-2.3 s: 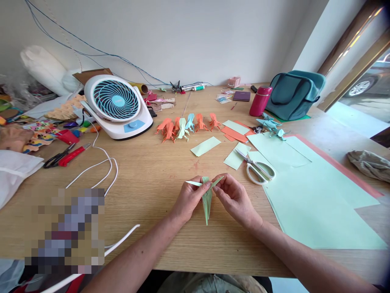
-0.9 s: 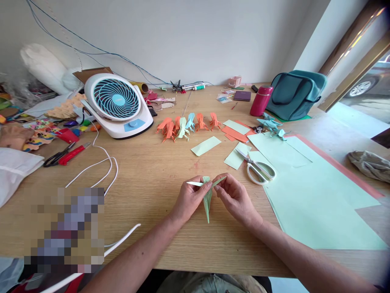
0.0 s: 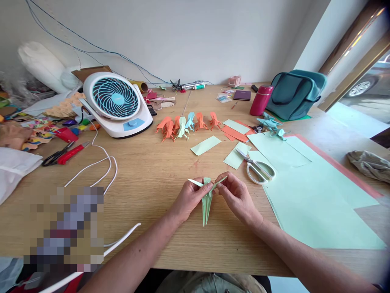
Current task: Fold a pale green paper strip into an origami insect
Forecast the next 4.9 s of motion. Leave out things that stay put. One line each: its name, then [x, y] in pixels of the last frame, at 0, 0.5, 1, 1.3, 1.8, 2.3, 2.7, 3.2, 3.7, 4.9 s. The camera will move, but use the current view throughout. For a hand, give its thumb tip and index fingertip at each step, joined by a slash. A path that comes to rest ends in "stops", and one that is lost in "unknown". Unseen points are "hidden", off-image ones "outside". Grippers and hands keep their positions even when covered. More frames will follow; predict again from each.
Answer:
left hand: [216, 183]/[212, 193] [216, 187]/[214, 190] [216, 190]/[216, 190] [219, 194]/[216, 192] [216, 191]/[217, 189] [214, 191]/[215, 189] [213, 191]/[211, 192] [213, 191]/[211, 193] [215, 191]/[211, 193] [211, 191]/[212, 193]
right hand: [217, 182]/[216, 186] [217, 185]/[219, 187] [222, 188]/[217, 189] [221, 189]/[216, 191] [222, 189]/[216, 191] [222, 187]/[218, 189] [221, 188]/[218, 190] [220, 189]/[217, 192] [222, 191]/[214, 194] [216, 190]/[217, 196]

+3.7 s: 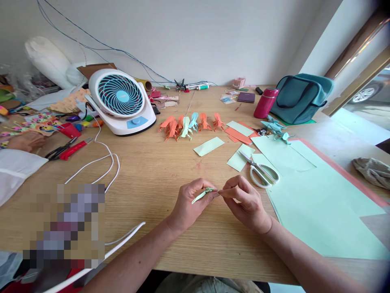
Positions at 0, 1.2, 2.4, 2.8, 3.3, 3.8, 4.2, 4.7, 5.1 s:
left hand: [219, 193]/[215, 195] [215, 193]/[216, 195] [216, 198]/[219, 198] [217, 201]/[218, 201] [218, 201]/[220, 200] [218, 201]/[218, 201] [219, 201]/[218, 201] [219, 199]/[217, 201] [220, 203]/[219, 202]
right hand: [226, 193]/[218, 196] [220, 192]/[221, 198] [218, 196]/[220, 201] [218, 196]/[221, 203] [217, 199]/[221, 204] [217, 200]/[220, 205] [217, 200]/[220, 205] [217, 200]/[218, 205] [220, 202]/[222, 210]

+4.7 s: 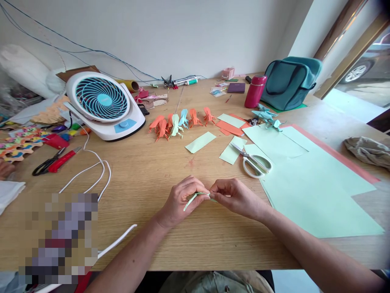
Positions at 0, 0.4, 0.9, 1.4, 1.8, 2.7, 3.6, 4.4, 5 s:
right hand: [208, 197]/[211, 201] [211, 199]/[214, 206] [209, 201]/[212, 203] [211, 195]/[213, 202] [215, 194]/[214, 201] [210, 197]/[211, 201] [208, 193]/[211, 200] [208, 192]/[212, 197] [210, 196]/[210, 193]

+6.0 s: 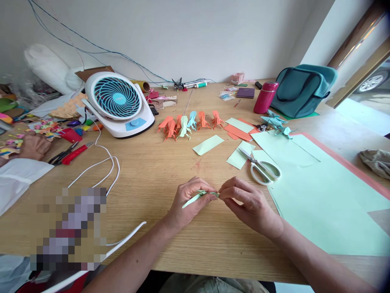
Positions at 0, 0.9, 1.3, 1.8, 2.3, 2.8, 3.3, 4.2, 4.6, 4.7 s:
right hand: [226, 196]/[220, 202] [219, 191]/[223, 200] [220, 191]/[225, 201] [220, 192]/[223, 201] [221, 190]/[224, 198] [227, 182]/[227, 192] [222, 193]/[220, 198] stops

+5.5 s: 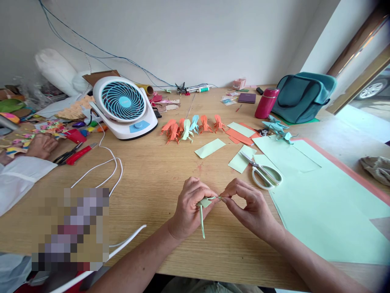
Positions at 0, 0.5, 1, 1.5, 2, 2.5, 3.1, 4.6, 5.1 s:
pale green origami insect: [204, 203] [203, 201] [204, 200] [205, 200] [204, 199] [202, 198] [203, 199] [205, 194] [204, 192]

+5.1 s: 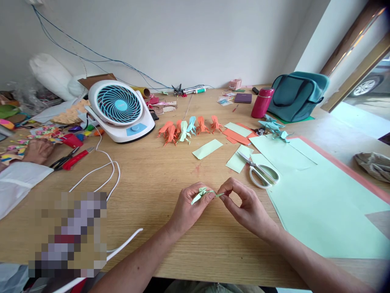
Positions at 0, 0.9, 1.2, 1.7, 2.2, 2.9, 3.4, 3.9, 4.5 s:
pale green origami insect: [202, 193] [200, 196] [200, 198] [200, 201] [200, 199] [202, 201] [203, 202] [204, 193] [209, 195]
left hand: [216, 193]/[214, 201] [218, 196]/[214, 204] [220, 201]/[216, 204] [220, 203]/[217, 205] [219, 201]/[215, 203] [217, 199]/[213, 203] [217, 199]/[214, 203] [212, 193]/[216, 192] [218, 198]/[215, 197]

